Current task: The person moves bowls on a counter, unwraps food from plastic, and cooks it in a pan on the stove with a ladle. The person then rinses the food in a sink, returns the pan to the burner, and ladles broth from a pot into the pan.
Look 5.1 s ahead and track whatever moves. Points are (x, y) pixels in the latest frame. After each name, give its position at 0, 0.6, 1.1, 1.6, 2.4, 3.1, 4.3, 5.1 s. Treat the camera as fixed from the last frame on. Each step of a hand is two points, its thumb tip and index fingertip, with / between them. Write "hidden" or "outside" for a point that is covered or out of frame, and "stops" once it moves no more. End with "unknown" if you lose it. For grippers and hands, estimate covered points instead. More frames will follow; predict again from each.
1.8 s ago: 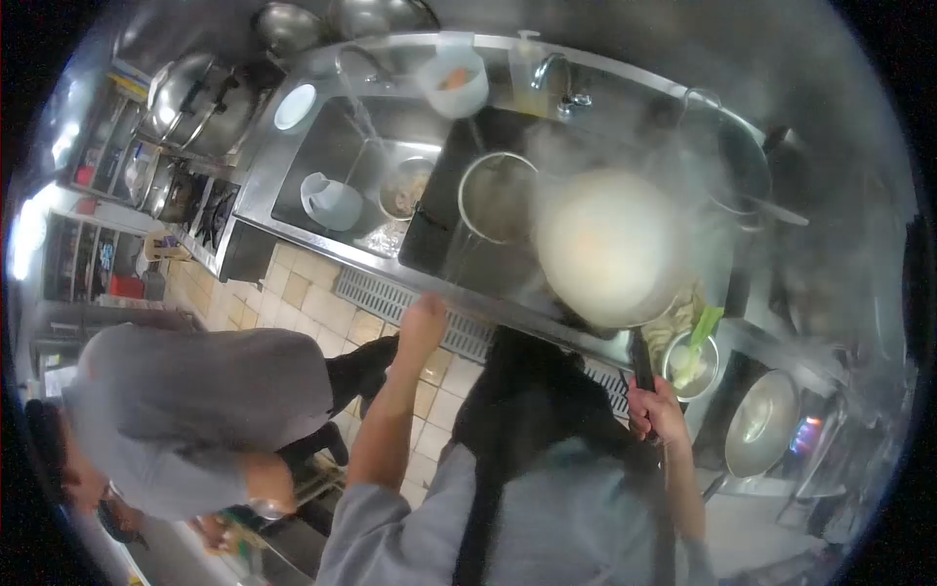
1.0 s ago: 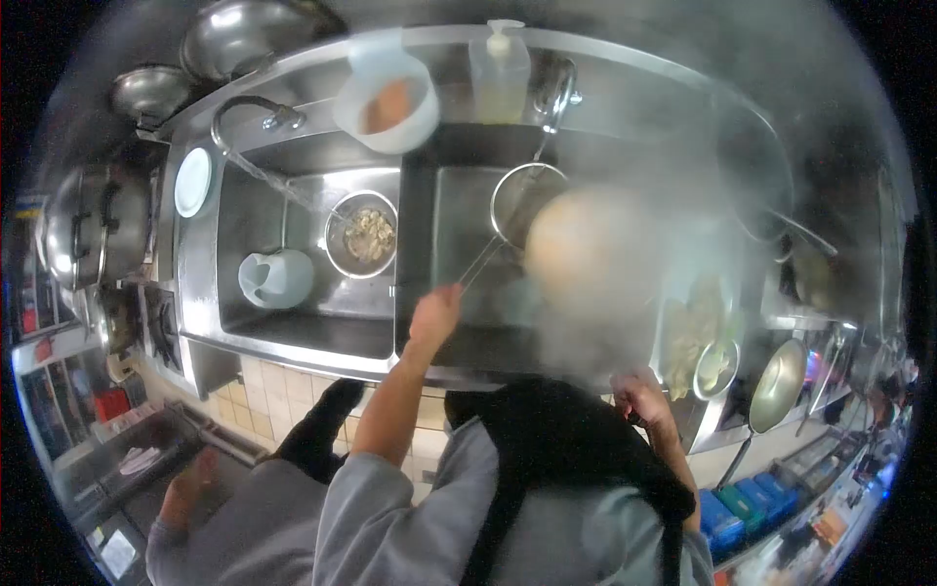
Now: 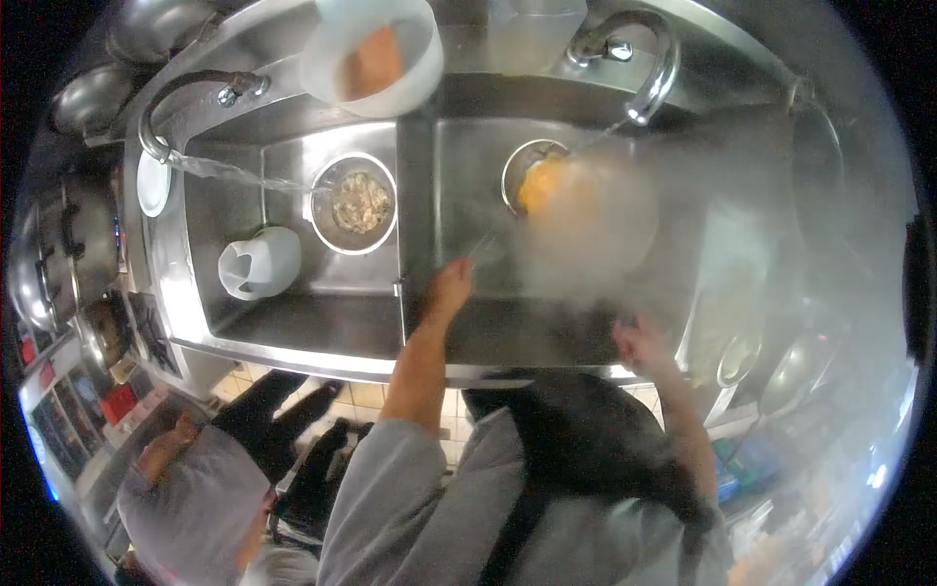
silver frying pan with black handle: (591, 223) (578, 202) (599, 190) (582, 182) (571, 206) (606, 212) (583, 199) (588, 223)
curved chrome faucet spout: (662, 51) (662, 51) (662, 51) (662, 51) (662, 51) (658, 64) (653, 73) (653, 73)
left hand: (468, 262)/(465, 264) (476, 268)/(474, 269) (470, 277)/(471, 267) (467, 269)/(464, 252) (455, 244)/(449, 229) (633, 107)/(630, 93) (625, 155)/(616, 142) (628, 237)/(627, 236)
right hand: (622, 331)/(619, 321) (613, 308)/(616, 313) (626, 320)/(637, 310) (629, 344)/(622, 339) (642, 362)/(651, 333) (622, 366)/(618, 351) (632, 363)/(625, 347) (637, 389)/(634, 355)

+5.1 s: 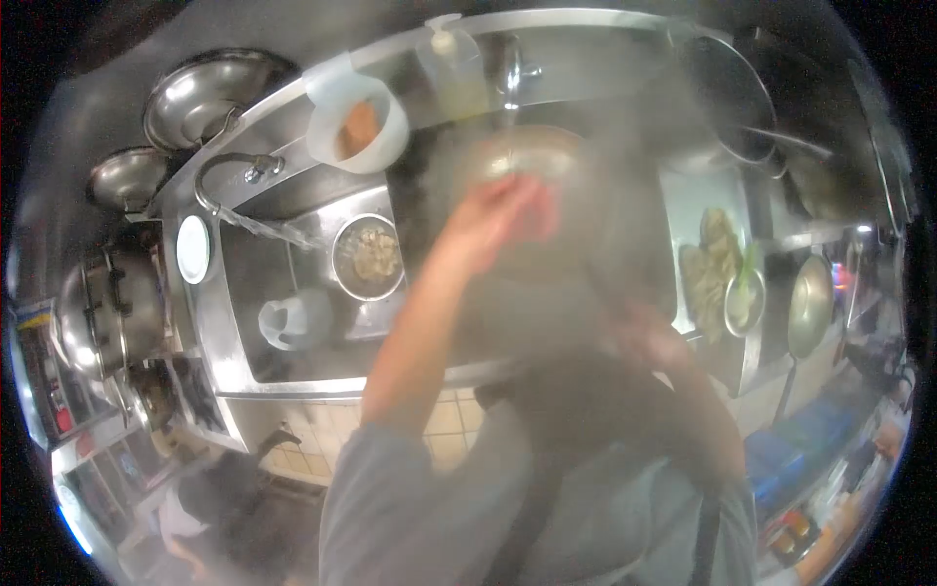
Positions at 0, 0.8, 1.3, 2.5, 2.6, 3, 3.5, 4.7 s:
silver frying pan with black handle: (530, 202) (640, 242) (836, 359) (898, 362) (893, 373) (877, 360) (889, 373) (874, 333)
long steel ladle with wooden handle: hidden (851, 283) (851, 283) (851, 283) (851, 283) (851, 283) (850, 280) (908, 241)
left hand: (536, 187)/(549, 194) (689, 379)/(683, 367) (755, 453)/(755, 441) (830, 457)/(828, 453) (829, 464)/(827, 459) (821, 446)/(819, 441) (851, 440)/(849, 436) (844, 412)/(841, 405)
right hand: (617, 328)/(612, 305) (698, 400)/(708, 387) (757, 483)/(773, 457) (826, 427)/(821, 428) (833, 414)/(829, 415) (850, 378)/(854, 372) (852, 339)/(857, 332) unknown

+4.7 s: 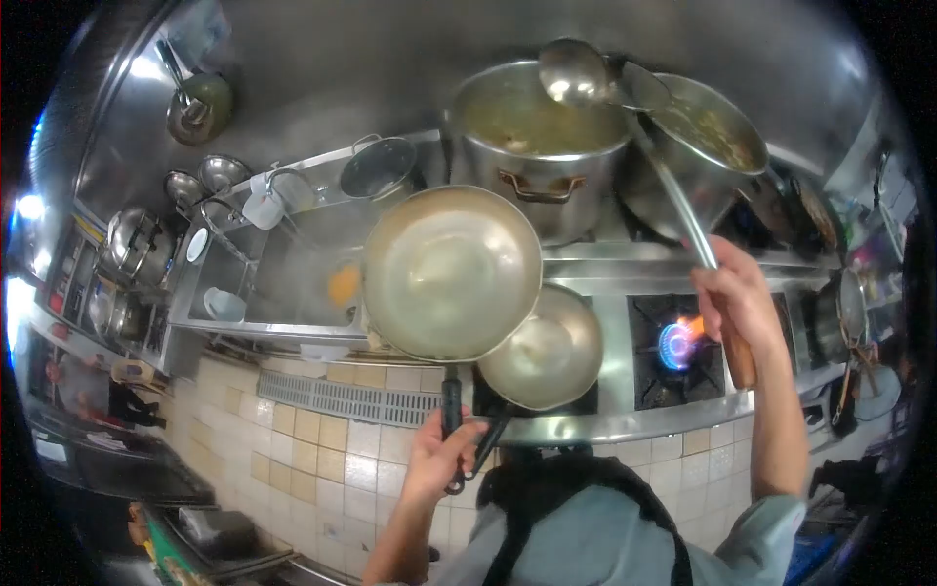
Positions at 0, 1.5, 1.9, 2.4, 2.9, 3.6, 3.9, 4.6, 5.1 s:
silver frying pan with black handle: (451, 274) (508, 275) (517, 286) (503, 311) (487, 319) (496, 300) (496, 291) (514, 290) (520, 304)
long steel ladle with wooden handle: (659, 173) (601, 141) (626, 138) (664, 196) (614, 368) (618, 174) (590, 156) (621, 141) (689, 249)
left hand: (473, 428)/(467, 415) (504, 415)/(504, 406) (513, 427)/(512, 421) (521, 451)/(518, 448) (509, 458)/(506, 457) (503, 446)/(498, 438) (502, 436)/(496, 430) (516, 436)/(512, 429) (528, 447)/(523, 441)
right hand: (707, 270)/(691, 245) (615, 120)/(605, 139) (681, 124)/(620, 151) (826, 309)/(702, 310) (687, 489)/(647, 447) (647, 269)/(633, 229) (590, 193)/(594, 201) (689, 138)/(627, 157) (816, 347)/(723, 336)

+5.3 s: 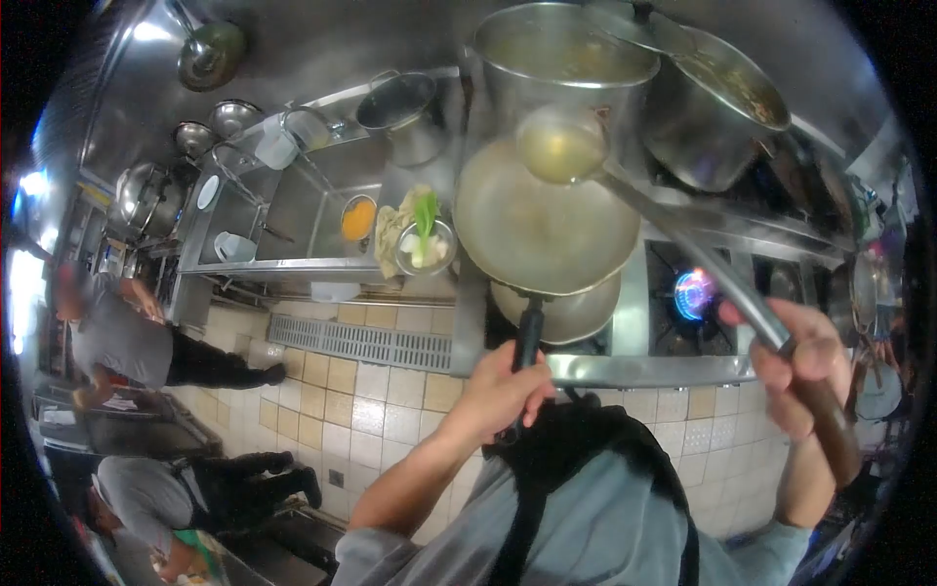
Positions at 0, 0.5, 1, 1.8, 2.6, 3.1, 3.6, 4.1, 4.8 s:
silver frying pan with black handle: (546, 217) (536, 211) (515, 208) (526, 212) (548, 220) (518, 216) (521, 209) (528, 210) (563, 221)
long steel ladle with wooden handle: (695, 256) (674, 199) (597, 75) (619, 63) (686, 249) (671, 148) (612, 83) (615, 70) (733, 147)
left hand: (549, 371)/(543, 365) (541, 368)/(534, 361) (520, 362)/(514, 356) (527, 365)/(522, 359) (562, 372)/(556, 372) (536, 368)/(529, 366) (519, 359)/(514, 354) (523, 355)/(519, 350) (553, 371)/(550, 364)
right hand: (813, 346)/(738, 311) (751, 372)/(732, 277) (619, 106)/(619, 105) (704, 53)/(647, 71) (799, 373)/(746, 327) (748, 296)/(726, 221) (634, 111)/(631, 116) (664, 55)/(645, 71) (846, 211)/(771, 192)

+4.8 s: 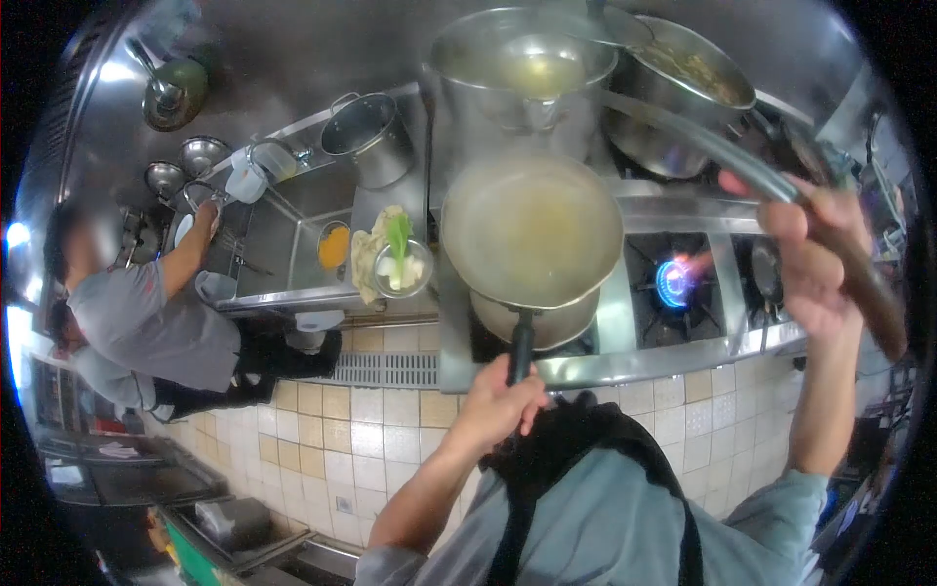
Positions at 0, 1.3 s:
silver frying pan with black handle: (531, 231) (493, 227)
long steel ladle with wooden handle: (695, 139) (540, 82)
left hand: (538, 381)/(534, 375) (507, 375)/(501, 369)
right hand: (820, 190)/(739, 180) (566, 84)/(571, 99)

